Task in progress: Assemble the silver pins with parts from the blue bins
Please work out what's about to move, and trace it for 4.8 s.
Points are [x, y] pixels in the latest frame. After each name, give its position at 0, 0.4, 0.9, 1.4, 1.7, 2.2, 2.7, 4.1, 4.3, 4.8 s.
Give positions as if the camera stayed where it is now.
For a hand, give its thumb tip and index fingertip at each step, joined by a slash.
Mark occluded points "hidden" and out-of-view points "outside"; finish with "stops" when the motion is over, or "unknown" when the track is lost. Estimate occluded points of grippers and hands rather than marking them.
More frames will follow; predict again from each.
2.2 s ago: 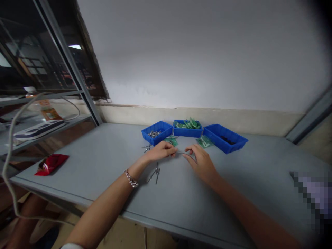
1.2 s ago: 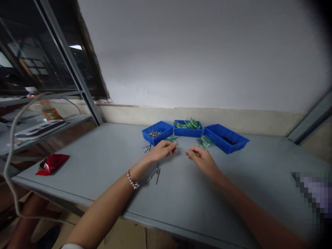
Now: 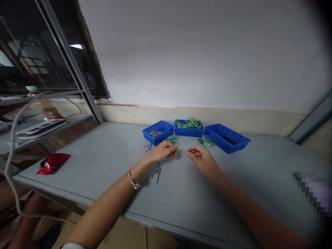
thin silver pin: [182, 151] [182, 151] [172, 137] hidden hidden hidden hidden hidden hidden hidden
thin silver pin: [158, 167] [158, 167] [158, 167] [158, 167] [158, 167] [166, 165] [176, 163] [184, 150] stops
left hand: [180, 145]/[176, 158] [181, 146]/[177, 158] [171, 141]/[169, 147] [152, 129]/[151, 131] [157, 133]/[156, 131] [157, 166]/[155, 170] [173, 163]/[173, 165] [182, 148]/[178, 156] stops
right hand: [188, 153]/[187, 153] [188, 154]/[187, 153] [188, 154]/[187, 150] [188, 155]/[185, 153] [187, 156]/[184, 153] [186, 157]/[184, 156] [183, 156]/[183, 164] [194, 143]/[188, 151] stops

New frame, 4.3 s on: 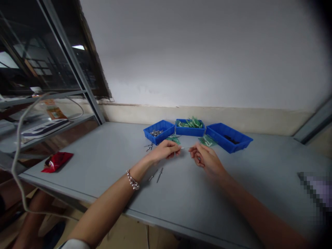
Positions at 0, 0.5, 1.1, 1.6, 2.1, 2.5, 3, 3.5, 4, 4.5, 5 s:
thin silver pin: [184, 149] [184, 149] [186, 148] [185, 148] [156, 129] hidden hidden hidden hidden hidden hidden
thin silver pin: [160, 174] [160, 174] [160, 174] [160, 174] [160, 174] [160, 174] [160, 174] [160, 177] [179, 153] [180, 151] [182, 149]
left hand: [183, 146]/[179, 155] [182, 146]/[178, 156] [183, 148]/[180, 151] [182, 146]/[180, 151] [154, 129]/[154, 129] [152, 129]/[152, 129] [155, 133]/[155, 132] [156, 132]/[156, 128] [174, 138]/[175, 148] [180, 148]/[176, 157] [180, 146]/[177, 154]
right hand: [195, 142]/[189, 151] [195, 142]/[190, 152] [192, 146]/[190, 153] [191, 146]/[189, 152] [188, 151]/[187, 153] [188, 151]/[186, 154] [181, 163]/[175, 161] [167, 175]/[163, 176] [184, 155]/[183, 156] [184, 153]/[184, 149] [186, 147]/[187, 155]

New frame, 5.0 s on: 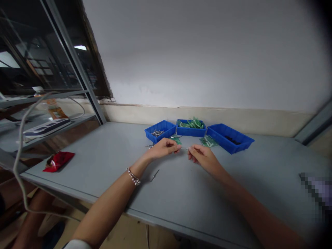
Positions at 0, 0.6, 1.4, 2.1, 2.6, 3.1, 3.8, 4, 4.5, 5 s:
thin silver pin: [184, 149] [184, 148] [184, 149] [184, 149] [185, 149] [166, 129] hidden hidden hidden hidden
thin silver pin: [155, 176] [155, 176] [155, 176] [155, 176] [155, 176] [155, 176] [155, 176] [155, 176] [159, 174] [183, 145]
left hand: [182, 146]/[179, 155] [180, 140]/[178, 155] [181, 146]/[177, 156] [182, 145]/[178, 155] [182, 147]/[178, 153] [163, 130]/[162, 131] [152, 130]/[154, 129] [154, 131]/[155, 130] [154, 131]/[155, 131] [173, 133]/[174, 140]
right hand: [188, 147]/[189, 155] [189, 147]/[190, 155] [188, 149]/[189, 152] [188, 148]/[191, 155] [189, 146]/[190, 155] [189, 147]/[189, 149] [177, 166]/[171, 165] [164, 178]/[157, 176] [159, 174]/[159, 176] [183, 146]/[183, 147]

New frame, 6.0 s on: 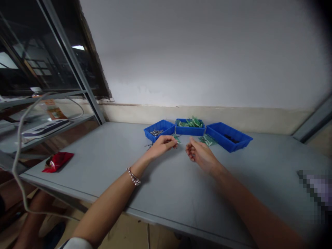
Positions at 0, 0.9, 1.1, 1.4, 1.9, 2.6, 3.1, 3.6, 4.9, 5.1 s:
thin silver pin: [183, 145] [183, 144] [182, 144] [181, 145] [181, 144] [152, 125] hidden hidden hidden hidden
left hand: [178, 141]/[177, 147] [180, 142]/[178, 146] [176, 137]/[177, 148] [178, 143]/[177, 149] [178, 141]/[176, 149] [150, 125]/[152, 124] [153, 132]/[155, 131] [154, 126]/[155, 123] [177, 143]/[174, 151] [177, 143]/[175, 149]
right hand: [189, 136]/[188, 148] [186, 143]/[187, 150] [186, 143]/[187, 151] [186, 142]/[186, 149] [185, 144]/[186, 151] [184, 143]/[183, 146] [181, 146]/[179, 146] [181, 144]/[180, 144] [183, 145]/[182, 144] [184, 141]/[182, 148]

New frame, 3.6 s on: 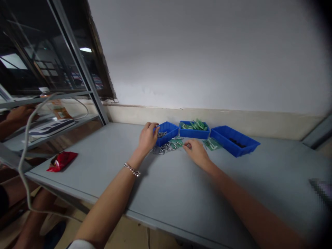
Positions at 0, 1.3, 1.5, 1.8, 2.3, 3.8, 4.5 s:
thin silver pin: hidden [183, 148] [184, 148] [184, 148] [184, 148] [185, 146] [183, 141]
left hand: [159, 128]/[159, 125] [182, 146]/[179, 154] [182, 146]/[179, 152] [183, 144]/[181, 153] [183, 145]/[180, 154] [182, 145]/[180, 150] [180, 144]/[181, 142]
right hand: [185, 147]/[184, 147] [187, 148]/[186, 147] [189, 144]/[187, 151] [188, 146]/[188, 152] [188, 147]/[188, 151] [189, 144]/[189, 149] [187, 145]/[185, 147]

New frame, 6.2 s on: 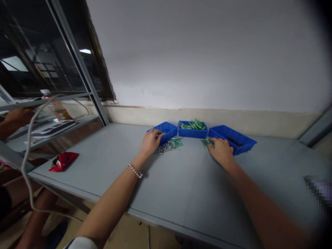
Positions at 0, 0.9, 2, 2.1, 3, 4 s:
small green plastic bag: [208, 143] [208, 143] [187, 148] [187, 148] [184, 145] [183, 144]
left hand: [162, 134]/[163, 134] [167, 136]/[171, 135] [184, 149]/[177, 155] [185, 149]/[178, 155] [180, 141]/[182, 152] [183, 145]/[180, 149]
right hand: [209, 144]/[208, 142] [212, 147]/[209, 144] [191, 145]/[189, 147] [190, 145]/[187, 147] [190, 146]/[185, 143] [189, 145]/[188, 143]

